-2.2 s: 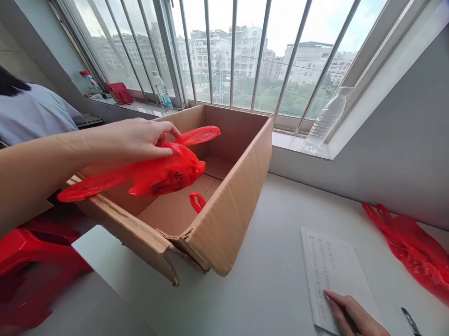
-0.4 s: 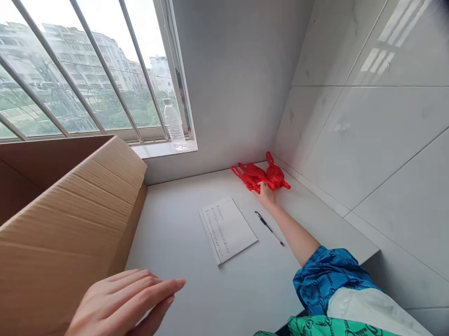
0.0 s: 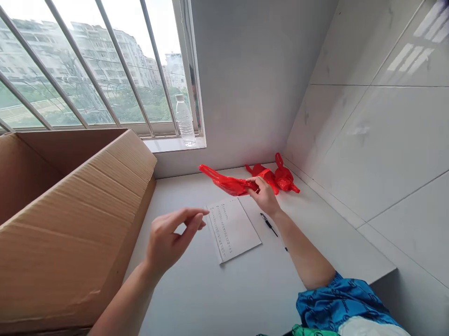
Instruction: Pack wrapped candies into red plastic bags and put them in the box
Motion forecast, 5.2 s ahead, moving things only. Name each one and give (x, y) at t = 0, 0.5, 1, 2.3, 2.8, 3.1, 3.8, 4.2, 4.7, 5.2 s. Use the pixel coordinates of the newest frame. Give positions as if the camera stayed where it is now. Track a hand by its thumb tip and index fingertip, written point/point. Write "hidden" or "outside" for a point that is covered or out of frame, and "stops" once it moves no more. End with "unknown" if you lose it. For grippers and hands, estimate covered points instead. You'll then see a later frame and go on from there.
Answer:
red plastic bag of candies: (233, 186) (225, 217) (224, 216) (230, 214) (224, 216) (228, 222) (235, 224) (234, 226) stops
left hand: (200, 219)/(206, 220) (223, 224)/(224, 221) (224, 225)/(224, 224) (215, 217)/(217, 204) (189, 219)/(198, 222) (197, 235)/(204, 246) (221, 231)/(222, 229) (217, 242)/(218, 227) (220, 226)/(221, 216) (219, 221)/(220, 225)
right hand: (248, 190)/(245, 185) (236, 222)/(235, 220) (235, 224)/(233, 225) (245, 211)/(247, 203) (283, 206)/(288, 193) (229, 220)/(226, 218) (252, 214)/(253, 219) (247, 218)/(240, 221) (234, 211)/(229, 215) (229, 210)/(226, 214)

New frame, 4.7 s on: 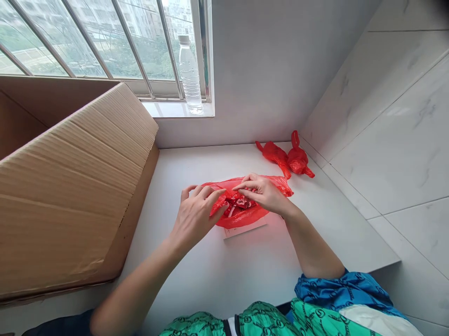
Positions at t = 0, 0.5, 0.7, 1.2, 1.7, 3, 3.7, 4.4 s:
small red and gold wrapped candy: (234, 193) (232, 197) (230, 199) (230, 194) (228, 197) (230, 198) (231, 200) (241, 200)
left hand: (224, 204)/(226, 194) (224, 200)/(225, 204) (223, 199)/(225, 204) (225, 198)/(227, 195) (224, 199)/(223, 188) (226, 203)/(224, 209) (225, 203)/(221, 210) (215, 206)/(214, 181)
right hand: (241, 191)/(235, 193) (238, 189)/(232, 193) (238, 189)/(235, 195) (235, 200)/(237, 196) (235, 197)/(231, 193) (236, 191)/(240, 195) (234, 190)/(232, 200) (248, 191)/(245, 198)

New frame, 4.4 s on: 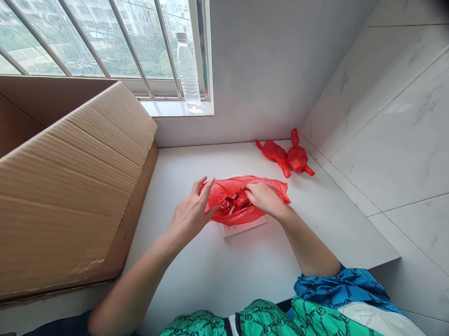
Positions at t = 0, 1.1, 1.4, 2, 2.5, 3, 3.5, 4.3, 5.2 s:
red plastic bag of candies: (240, 201) (238, 202) (238, 202) (236, 200) (236, 199) (241, 197) (253, 189) (229, 197) (234, 234)
dark red and white wrapped candy: hidden (236, 200) (228, 194) (242, 195) hidden hidden hidden hidden hidden
left hand: (215, 205)/(213, 180) (226, 204)/(221, 196) (222, 197)/(218, 202) (219, 207)/(219, 192) (197, 209)/(200, 183) (193, 180)/(195, 175) (192, 153)/(186, 140) (173, 150)/(163, 137) (221, 218)/(237, 185)
right hand: (247, 190)/(245, 197) (235, 207)/(223, 195) (231, 198)/(231, 192) (241, 195)/(236, 194) (285, 194)/(288, 175) (289, 182)/(301, 185) (310, 165)/(314, 176) (237, 169)/(234, 136) (241, 254)/(232, 259)

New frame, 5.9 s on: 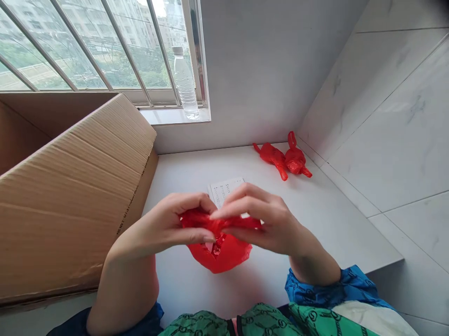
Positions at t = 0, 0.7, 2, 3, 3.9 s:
red plastic bag of candies: (220, 245) (207, 207) (210, 221) (199, 217) (200, 226)
left hand: (217, 236)/(211, 230) (202, 177)/(205, 172) (205, 203)/(212, 200) (171, 187)/(166, 182) (205, 222)/(204, 203)
right hand: (228, 236)/(218, 229) (220, 186)/(213, 179) (215, 212)/(220, 209) (231, 235)/(241, 233) (199, 239)/(201, 208)

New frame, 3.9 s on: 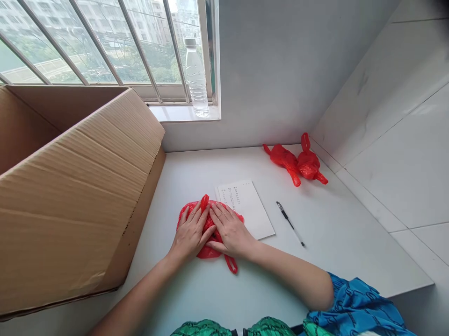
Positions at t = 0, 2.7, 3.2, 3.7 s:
red plastic bag of candies: (207, 230) hidden hidden outside
open cardboard box: (76, 189) (76, 189) outside outside

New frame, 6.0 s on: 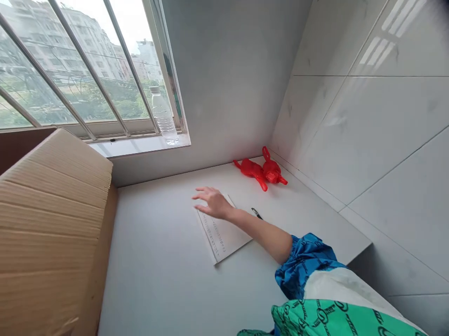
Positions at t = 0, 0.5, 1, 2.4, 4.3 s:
red plastic bag of candies: (252, 171) (256, 171) (215, 209) (214, 222) (221, 219)
right hand: (196, 210)/(194, 202) (256, 174)/(256, 175) (229, 208)/(225, 210) (222, 212)/(226, 214) (227, 229)/(218, 210)

